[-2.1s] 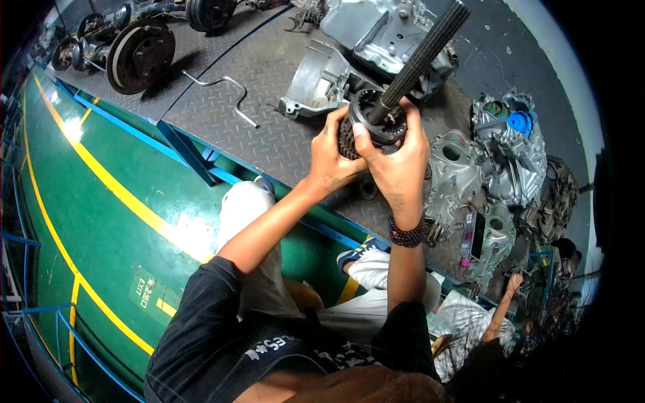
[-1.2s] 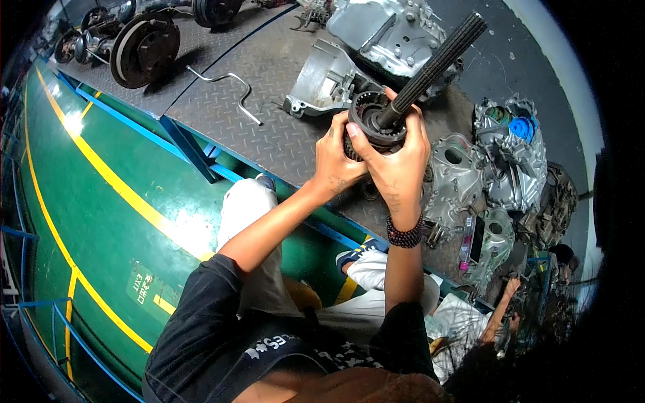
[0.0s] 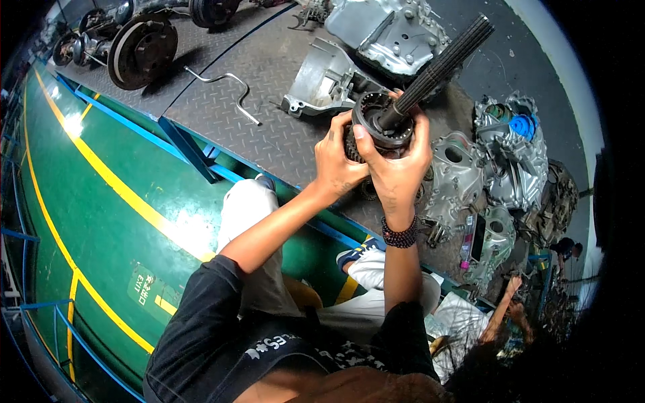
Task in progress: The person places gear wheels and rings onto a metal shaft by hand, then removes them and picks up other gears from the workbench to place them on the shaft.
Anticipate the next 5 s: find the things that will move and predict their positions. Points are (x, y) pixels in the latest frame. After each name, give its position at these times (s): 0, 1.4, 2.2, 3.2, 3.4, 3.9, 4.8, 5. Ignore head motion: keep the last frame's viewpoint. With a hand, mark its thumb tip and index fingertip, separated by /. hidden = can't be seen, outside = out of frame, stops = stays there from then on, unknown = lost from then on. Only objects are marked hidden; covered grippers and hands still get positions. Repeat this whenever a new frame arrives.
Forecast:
left hand: (377, 150)/(354, 111) (378, 152)/(354, 112) (384, 146)/(356, 113) (384, 150)/(358, 116) (384, 150)/(358, 116) (384, 151)/(354, 110) (390, 161)/(364, 118) (391, 160)/(364, 117)
right hand: (357, 128)/(396, 101) (359, 130)/(394, 94) (357, 121)/(400, 106) (362, 130)/(398, 99) (364, 131)/(400, 99) (364, 131)/(396, 98) (377, 143)/(388, 95) (380, 146)/(390, 94)

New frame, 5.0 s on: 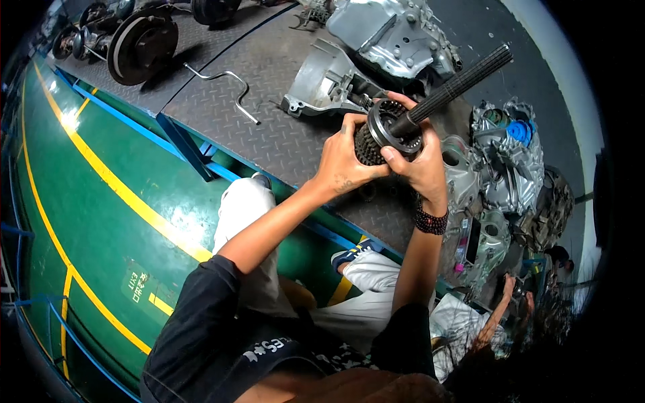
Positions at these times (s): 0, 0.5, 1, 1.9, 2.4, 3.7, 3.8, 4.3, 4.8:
splined metal shaft with gear stack: (395, 128) (356, 111) (337, 113) (348, 123) (340, 116) (338, 117) (341, 118) (340, 128) (337, 126)
small brass-toothed gear: (367, 189) (367, 189) (367, 189) (367, 189) (367, 189) (407, 178) (418, 173) (433, 166) (441, 153)
left hand: (393, 164)/(367, 120) (347, 133)/(339, 116) (333, 132)/(322, 111) (364, 161)/(366, 120) (354, 151)/(359, 122) (358, 152)/(356, 133) (360, 153)/(358, 132) (357, 161)/(357, 135) (355, 161)/(354, 139)
right hand: (383, 150)/(395, 99) (354, 149)/(386, 98) (341, 155)/(363, 97) (458, 127)/(444, 108) (401, 182)/(400, 171) (418, 169)/(390, 166) (431, 162)/(403, 159) (445, 154)/(422, 153) (458, 151)/(434, 132)

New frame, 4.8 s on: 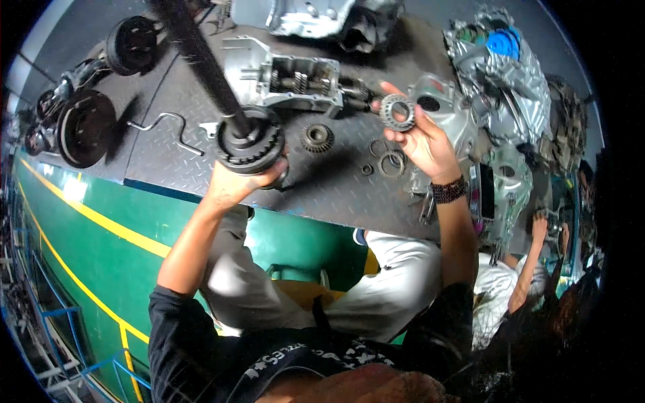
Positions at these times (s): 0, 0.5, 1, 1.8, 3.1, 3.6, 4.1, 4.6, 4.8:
splined metal shaft with gear stack: (250, 138) (284, 131) (281, 138) (257, 138) (280, 135) (282, 138) (284, 133) (255, 134) (255, 142)
small brass-toothed gear: (398, 113) (350, 114) (261, 125) hidden (340, 193) stops
small metal sleeve: (367, 169) (367, 169) (367, 169) (367, 169) (398, 26) (252, 130) (260, 125) (246, 118) (246, 126)
left hand: (284, 168)/(279, 141) (309, 166)/(299, 116) (302, 167)/(300, 105) (292, 166)/(286, 145) (300, 170)/(287, 124) (305, 172)/(293, 118) (302, 167)/(289, 113) (287, 160)/(282, 134) (287, 169)/(284, 141)

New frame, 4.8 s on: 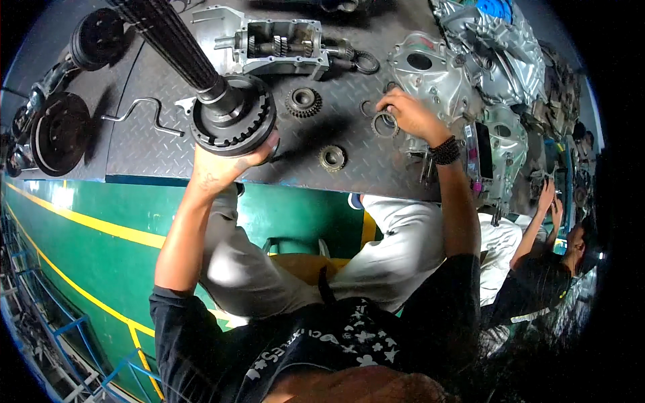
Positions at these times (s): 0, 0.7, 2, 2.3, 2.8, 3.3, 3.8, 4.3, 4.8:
splined metal shaft with gear stack: (232, 114) (223, 123) (231, 116) (229, 113) (230, 107) (229, 108) (250, 104) (253, 105) (264, 98)
large steel gear wheel: (303, 101) (303, 101) (303, 101) (303, 101) (303, 101) (303, 101) (316, 48) outside hidden
small metal sleeve: (219, 98) (207, 106) (220, 102) (219, 98) (218, 89) (217, 90) (241, 88) (246, 90) (262, 81)
brass synchronizer ring: (385, 124) (370, 119) (330, 132) stops
small dark gear: (392, 89) (392, 89) (391, 95) (385, 99) stops
left hand: (270, 139)/(264, 108) (273, 150)/(267, 113) (278, 141)/(272, 113) (276, 137)/(268, 114) (268, 131)/(262, 108) (271, 133)/(260, 105) (285, 137)/(264, 90) (286, 135)/(266, 86) (288, 132)/(274, 85)
right hand: (385, 113)/(381, 106) (371, 111)/(363, 102) (390, 106)/(393, 84) (385, 106)/(389, 81) (380, 103)/(388, 85) (361, 100)/(352, 83) (299, 102)/(294, 86) unknown

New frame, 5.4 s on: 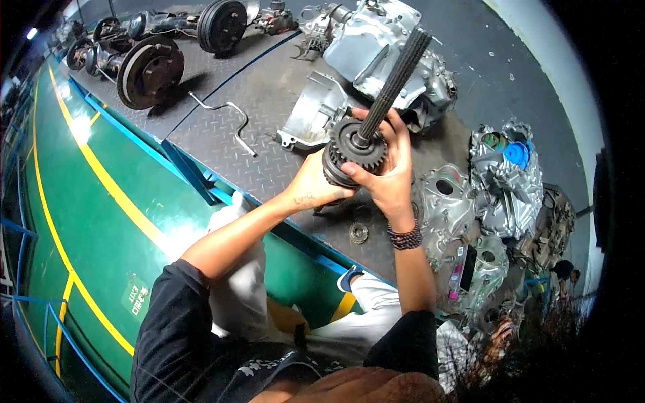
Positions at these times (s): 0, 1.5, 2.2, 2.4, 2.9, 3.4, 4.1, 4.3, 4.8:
splined metal shaft with gear stack: (348, 159) (351, 176) (340, 172) (334, 171) (319, 170) (319, 165) (322, 162) stops
large steel gear wheel: (360, 143) hidden (421, 166) (389, 187) (379, 196) stops
small metal sleeve: hidden (358, 165) (344, 159) (337, 156) (316, 154) (313, 147) (314, 142) (314, 144) (317, 137)
left hand: (354, 193)/(355, 154) (350, 203)/(349, 161) (351, 203)/(348, 171) (350, 202)/(346, 172) (336, 203)/(342, 181) (340, 195)/(346, 175) (344, 190)/(344, 170) (343, 190)/(345, 171) (343, 189)/(347, 174)
right hand: (348, 168)/(384, 106) (538, 46)/(484, 6) (431, 156)/(406, 155) (378, 192)/(390, 172) (418, 197)/(416, 192) (417, 223)/(419, 209) (407, 218)/(417, 203) (406, 219)/(412, 200) (406, 217)/(410, 204)

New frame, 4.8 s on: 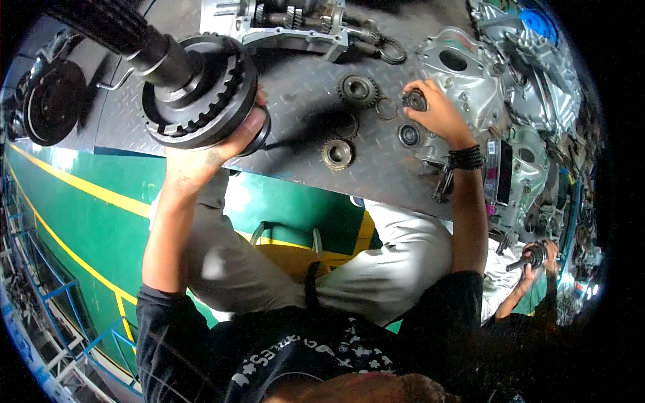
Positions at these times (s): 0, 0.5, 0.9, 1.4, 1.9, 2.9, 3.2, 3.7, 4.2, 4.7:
splined metal shaft with gear stack: (198, 90) (209, 86) (254, 59) (231, 49) (204, 57) (174, 38) (182, 41) (189, 43) (189, 47) (194, 42)
small metal sleeve: (168, 65) (189, 58) (256, 28) (223, 18) (186, 24) hidden hidden hidden hidden hidden
left hand: (261, 116)/(256, 89) (269, 132)/(256, 94) (287, 112)/(267, 50) (278, 92)/(276, 65) (251, 93)/(259, 65) (196, 54)/(202, 43) (202, 56)/(208, 43) (215, 63)/(222, 48) stops
right hand: (408, 108)/(409, 90) (382, 128)/(372, 91) (348, 167)/(332, 132) (345, 142)/(350, 102) (330, 155)/(338, 134) (315, 139)/(330, 131) (312, 135)/(329, 131) (213, 248)/(225, 296) (220, 264)/(225, 305) (227, 262)/(228, 300)

